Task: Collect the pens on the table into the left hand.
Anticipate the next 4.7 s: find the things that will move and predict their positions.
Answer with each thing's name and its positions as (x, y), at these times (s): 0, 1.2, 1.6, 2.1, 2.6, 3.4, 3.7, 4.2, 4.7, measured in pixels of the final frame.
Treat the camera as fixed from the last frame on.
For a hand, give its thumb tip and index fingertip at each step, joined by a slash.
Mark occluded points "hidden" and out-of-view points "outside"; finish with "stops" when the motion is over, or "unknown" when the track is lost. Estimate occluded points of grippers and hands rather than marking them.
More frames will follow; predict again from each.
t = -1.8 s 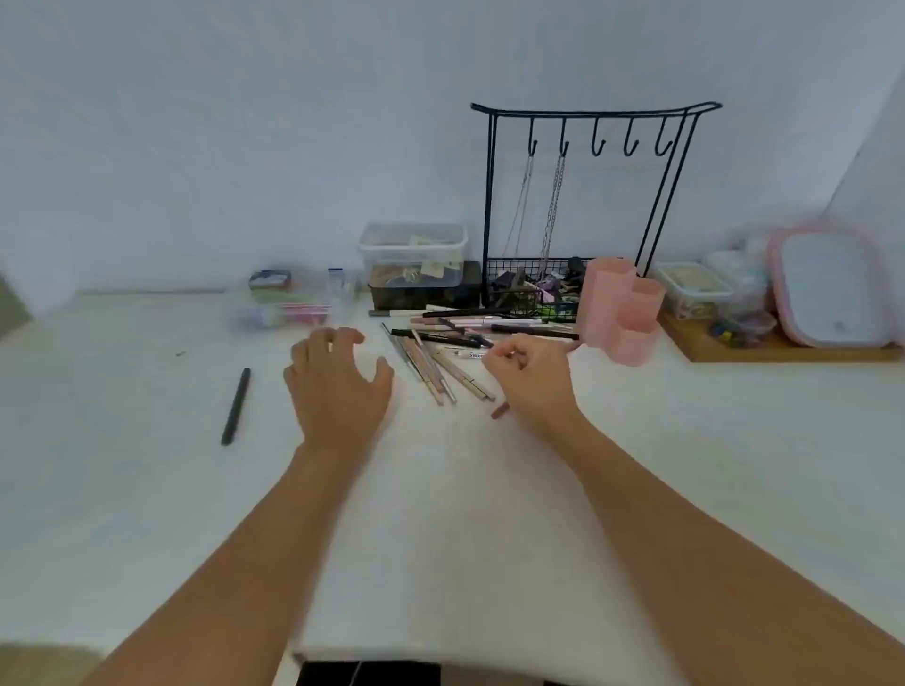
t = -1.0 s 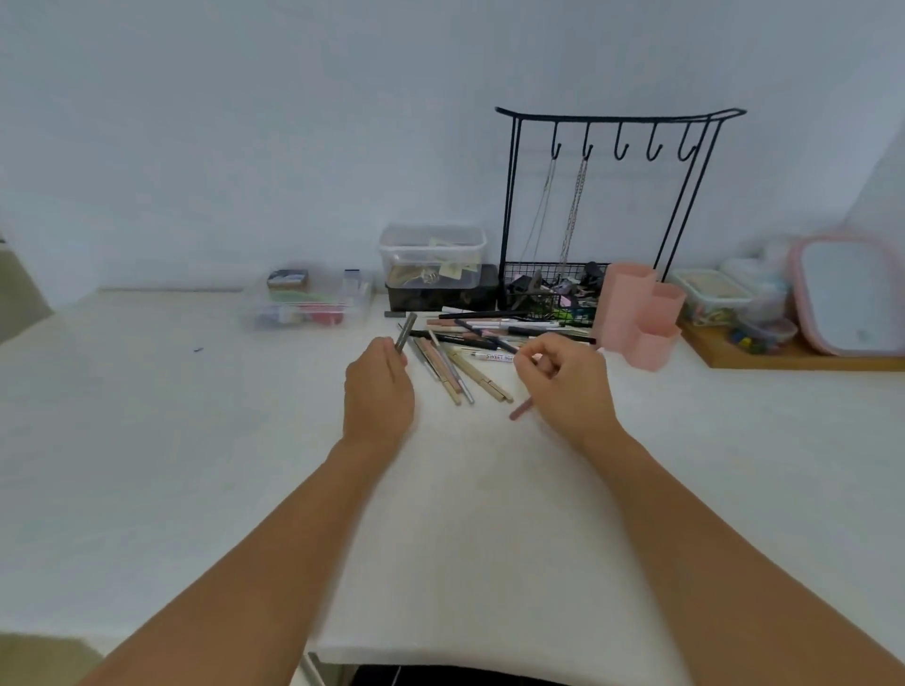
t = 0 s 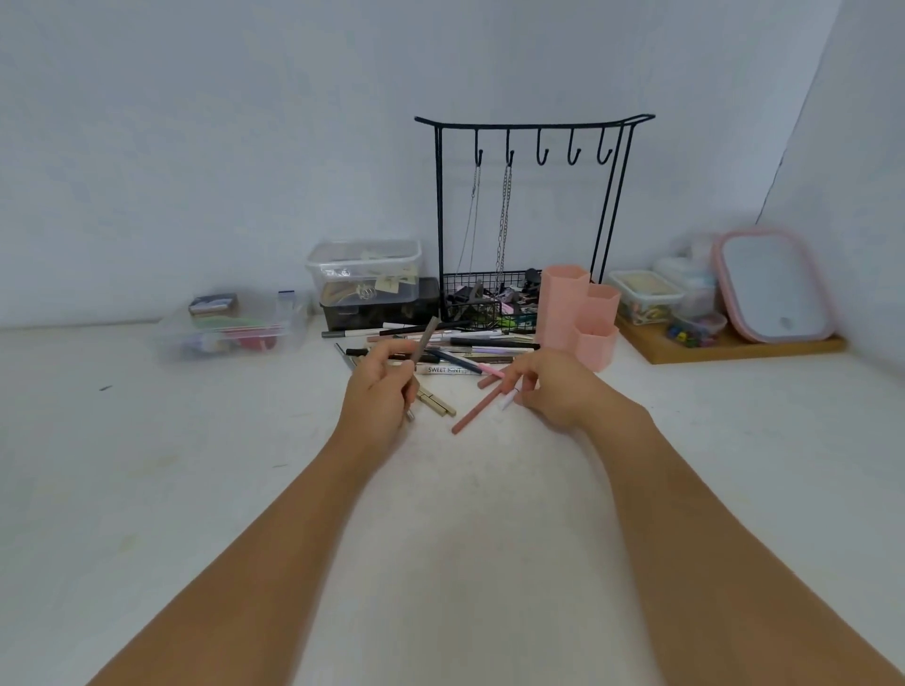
dark grey marker: (419, 351) (427, 344) (432, 348) (374, 336) (363, 346) (423, 352) (363, 336) stops
white pen: (515, 393) (443, 362) (439, 368) (386, 324) (372, 339) (433, 347) (419, 344) (396, 340) (373, 335)
dusty red pen: (481, 405) (481, 405) (481, 405) (481, 405) (471, 389) (442, 337) (371, 326) (363, 322) (372, 312)
pink and white pen: (481, 366) (481, 366) (481, 366) (481, 366) (481, 366) (481, 366) (481, 366) (457, 345) (444, 284)
bunch of assorted pens: hidden hidden (435, 363) (380, 336) (367, 346) (432, 350) (368, 336) (362, 339) (370, 335)
left hand: (402, 363)/(421, 349) (436, 345)/(457, 366) (443, 346)/(460, 362) (392, 324)/(386, 368) (386, 341)/(381, 377) (446, 349)/(446, 384) (398, 338)/(375, 370) (384, 326)/(380, 368) (413, 328)/(399, 360)
right hand: (521, 396)/(510, 399) (453, 328)/(445, 321) (448, 337)/(446, 325) (496, 359)/(482, 350) (473, 388)/(465, 388) (442, 346)/(437, 346) (492, 363)/(501, 368) (506, 358)/(500, 371) (472, 345)/(462, 348)

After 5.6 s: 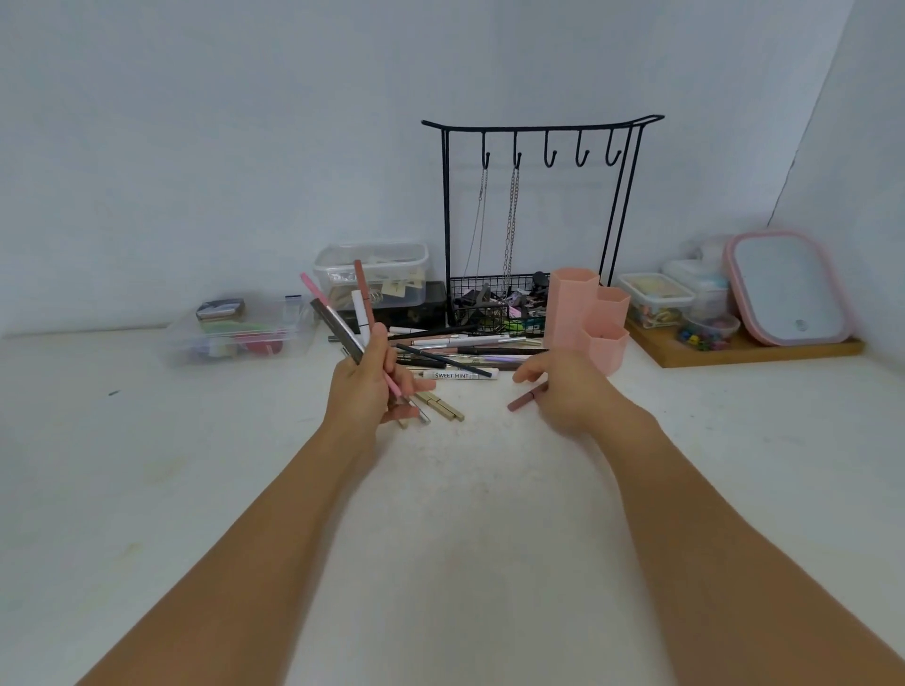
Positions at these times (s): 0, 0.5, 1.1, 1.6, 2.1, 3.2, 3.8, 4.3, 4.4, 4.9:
dark grey marker: (351, 344) (371, 346) (407, 352) (341, 344) (330, 353) (390, 355) (336, 353) (340, 350) (344, 351) (363, 351)
white pen: (365, 328) (392, 332) (425, 337) hidden hidden hidden hidden hidden hidden hidden
dusty red pen: (369, 311) (379, 314) (438, 320) hidden hidden (410, 308) hidden hidden hidden (389, 316)
pink and white pen: (353, 339) (374, 316) (414, 328) (352, 313) (340, 320) (418, 315) (351, 317) (351, 318) (356, 317) (373, 316)
mauve brown pen: (532, 395) (504, 352) (436, 369) hidden hidden hidden hidden hidden hidden hidden
white paint marker: (455, 375) (455, 375) (455, 375) (455, 375) (461, 379) (404, 358) (339, 343) (359, 339) (361, 338) (370, 345)
dark blue pen: (455, 364) (455, 364) (455, 364) (455, 364) (457, 346) hidden (437, 368) (448, 340) (431, 325) (388, 343)
bunch of assorted pens: (362, 342) (375, 342) (421, 353) (348, 341) (338, 348) (403, 350) (346, 346) (351, 346) (355, 346) (382, 344)
left hand: (380, 323)/(391, 372) (408, 331)/(386, 373) (438, 339)/(448, 393) (379, 334)/(370, 368) (361, 338)/(364, 375) (438, 347)/(428, 383) (378, 340)/(377, 359) (392, 340)/(380, 358) (393, 339)/(384, 362) (394, 325)/(420, 377)
right hand: (555, 395)/(519, 382) (505, 361)/(504, 359) (446, 343)/(437, 344) (469, 388)/(463, 373) (476, 381)/(473, 368) (420, 381)/(414, 386) (473, 384)/(485, 377) (474, 362)/(469, 371) (451, 363)/(448, 367) (407, 385)/(404, 392)

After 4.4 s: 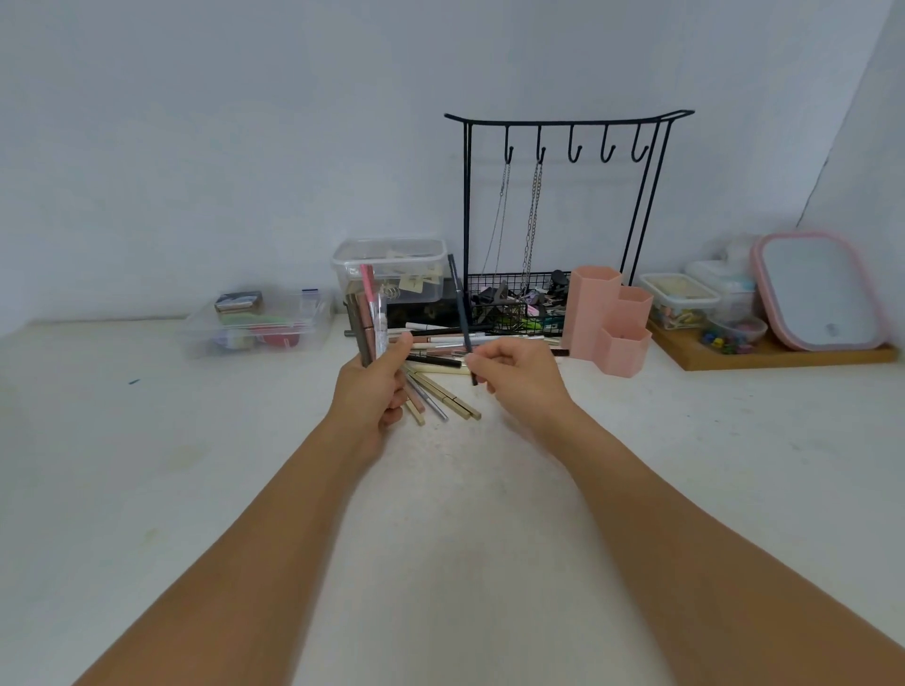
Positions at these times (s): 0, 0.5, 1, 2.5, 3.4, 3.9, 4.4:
dark grey marker: (362, 345) (381, 346) (356, 341) (348, 346) (346, 343) (350, 343) (326, 342)
dusty red pen: hidden (408, 311) (379, 306) hidden hidden hidden hidden
dark blue pen: (462, 318) (420, 336) (376, 317) (363, 317) (358, 314) (362, 317) (333, 308)
silver pen: (427, 397) (427, 397) (427, 397) (431, 313) (368, 314) hidden hidden
black pen: (436, 361) (436, 361) (436, 361) (436, 361) (436, 361) (430, 360) (459, 335)
bunch of assorted pens: (373, 341) (401, 339) (369, 337) (360, 342) (359, 338) (363, 338) (338, 334)
left hand: (411, 335)/(402, 357) (414, 321)/(438, 374) (412, 330)/(401, 364) (404, 323)/(406, 354) (393, 331)/(389, 356) (396, 336)/(396, 362) (371, 323)/(365, 357)
right hand: (470, 360)/(466, 364) (425, 381)/(422, 388) (461, 363)/(456, 360) (459, 354)/(457, 363) (478, 367)/(478, 358) (455, 361)/(456, 351) (475, 341)/(469, 345)

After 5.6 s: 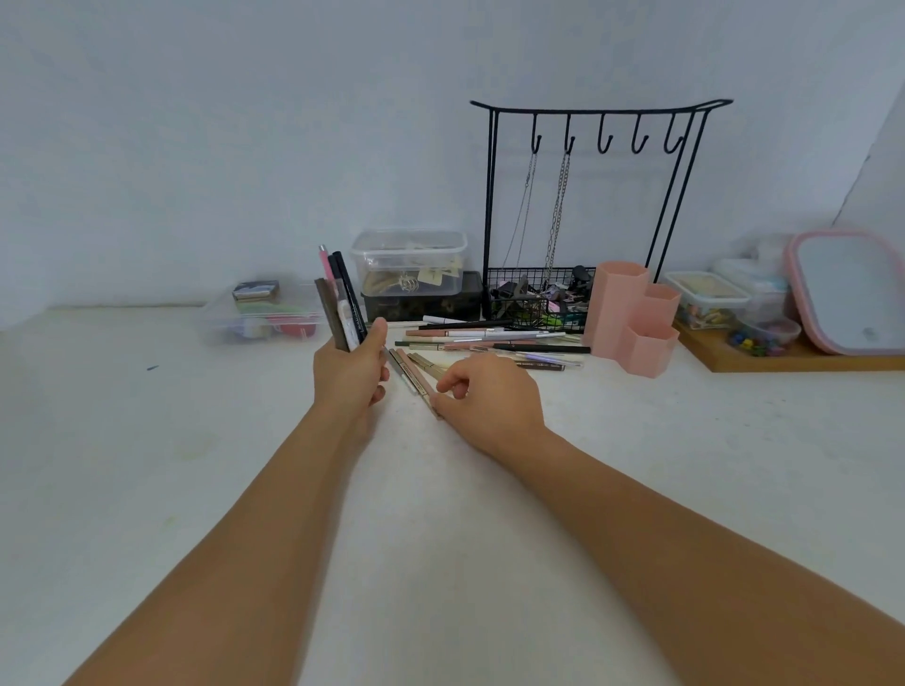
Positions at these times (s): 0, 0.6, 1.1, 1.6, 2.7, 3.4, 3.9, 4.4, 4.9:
dark grey marker: (337, 330) (330, 335) (339, 330) (354, 331) (279, 330) (390, 335) (410, 327) (399, 329) (401, 325)
black pen: (352, 300) (341, 307) (351, 298) (369, 304) (281, 302) hidden hidden hidden hidden
peach pen: (416, 376) (431, 368) (399, 307) (382, 311) (276, 304) hidden hidden hidden hidden
slim grey pen: hidden (388, 389) hidden hidden (355, 350) (429, 344) (438, 328) (429, 302) hidden
clear purple pen: (542, 359) (542, 359) (542, 359) (542, 359) (542, 359) (542, 359) (534, 357) (527, 355) (460, 299)
bunch of assorted pens: (349, 322) (343, 329) (351, 324) (372, 328) (292, 323) (408, 334) (426, 330) (415, 325) (418, 320)
left hand: (382, 317)/(380, 342) (374, 326)/(372, 352) (391, 306)/(383, 347) (411, 349)/(402, 362) (329, 318)/(328, 336) (456, 338)/(447, 365) (469, 354)/(457, 361) (455, 332)/(446, 346) (467, 329)/(460, 343)
right hand: (433, 391)/(437, 389) (456, 376)/(457, 387) (432, 350)/(428, 359) (399, 375)/(397, 381) (372, 359)/(382, 377) (436, 357)/(429, 361) (456, 334)/(459, 345) (553, 358)/(550, 362) (462, 337)/(452, 329)

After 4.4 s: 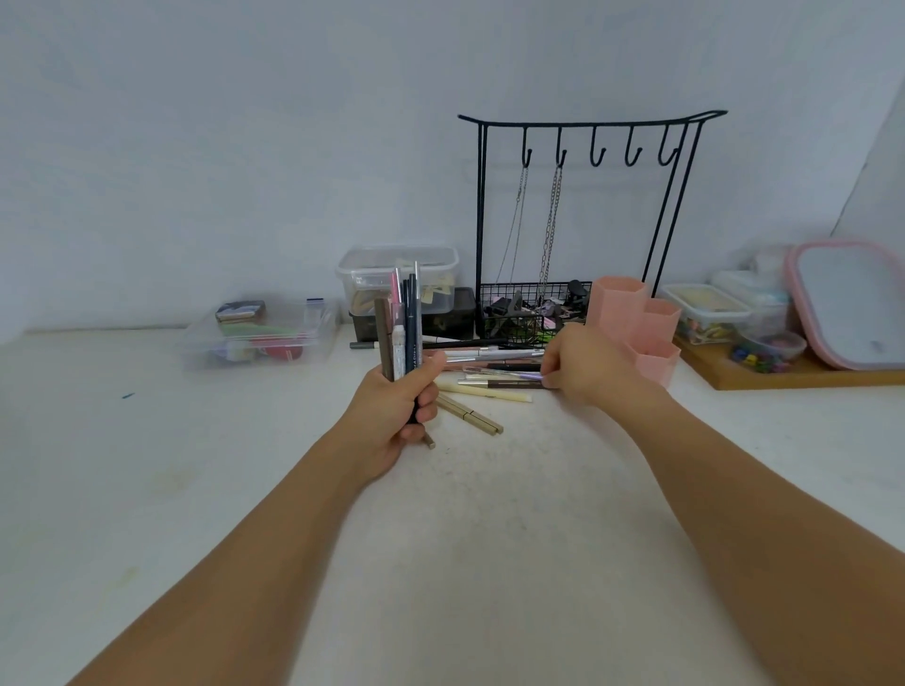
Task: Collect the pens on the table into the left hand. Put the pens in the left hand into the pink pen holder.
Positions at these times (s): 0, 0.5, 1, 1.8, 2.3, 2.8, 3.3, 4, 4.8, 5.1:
dark grey marker: (386, 352) (387, 349) (395, 354) (385, 351) (363, 349) (374, 347) (382, 351) hidden hidden hidden
clear purple pen: (523, 375) (450, 321) (425, 344) (416, 334) hidden hidden hidden hidden hidden hidden
cream pen: (484, 392) (484, 392) (485, 391) (486, 391) (467, 345) (409, 296) (418, 315) hidden hidden hidden
bunch of assorted pens: (403, 348) (406, 343) (412, 351) (403, 344) (377, 341) (393, 336) (401, 340) (468, 337) (661, 339) (683, 361)
pink pen holder: (632, 327) (632, 327) (632, 327) (632, 327) (632, 327) (632, 327) (632, 327) (632, 327) (618, 330) (642, 347)
left hand: (446, 355)/(437, 369) (458, 352)/(451, 366) (463, 382)/(455, 374) (448, 353)/(437, 364) (425, 336)/(413, 359) (442, 337)/(441, 351) (444, 351)/(444, 355) (463, 401)/(479, 385) (495, 399)/(493, 377) (491, 398)/(492, 380)
right hand: (550, 377)/(547, 382) (453, 361)/(442, 352) (430, 385)/(434, 382) (521, 391)/(522, 388) (509, 369)/(512, 373) (438, 357)/(431, 356) (436, 376)/(441, 399) (429, 354)/(425, 360) (633, 336)/(634, 350) (654, 368)/(659, 380)

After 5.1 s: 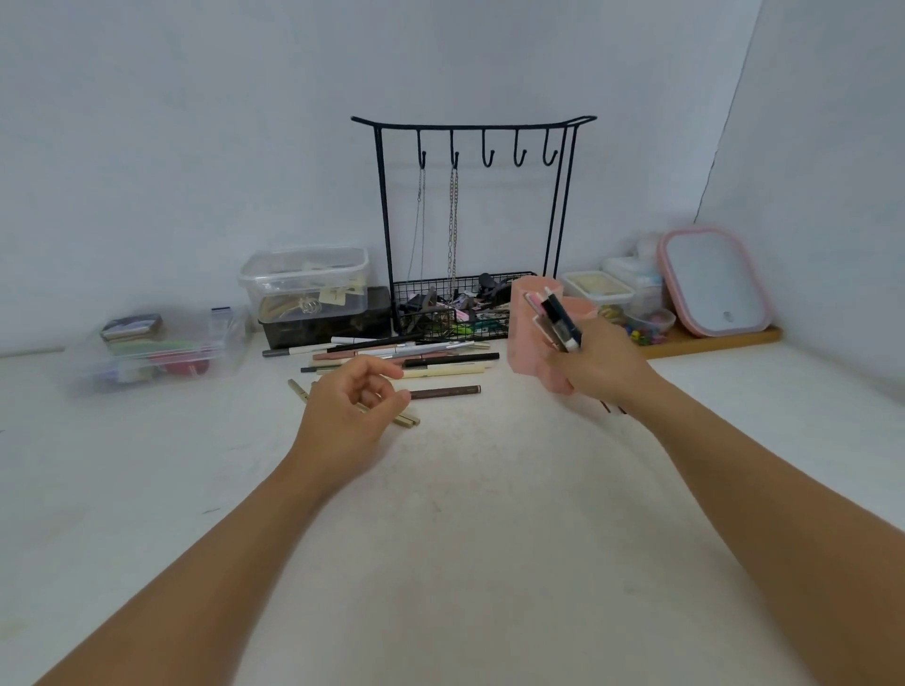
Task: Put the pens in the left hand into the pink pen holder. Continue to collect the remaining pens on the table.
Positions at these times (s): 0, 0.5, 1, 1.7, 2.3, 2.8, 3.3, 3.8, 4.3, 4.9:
bunch of assorted pens: (570, 342) (617, 241) (578, 289) stops
pink pen holder: (542, 332) (546, 343) (546, 343) (543, 339) (523, 325) stops
black marker with gold trim: hidden hidden hidden hidden hidden (431, 342) (431, 342) (445, 343) (440, 311) (281, 339)
left hand: (404, 393)/(403, 377) (404, 394)/(402, 380) (404, 392)/(402, 379) (395, 385)/(392, 376) (372, 373)/(369, 366) (310, 373)/(310, 370) (333, 376)/(329, 378) (354, 377)/(343, 376) (343, 361)/(341, 368) (297, 339)/(333, 358)
right hand: (550, 351)/(554, 361) (584, 221)/(585, 232) (553, 300)/(549, 302) (530, 347)/(586, 303) (528, 278)/(550, 238) (449, 344)/(454, 338) (455, 364)/(451, 340) (466, 368)/(462, 349) (469, 329)/(459, 321) (365, 357)/(366, 353)

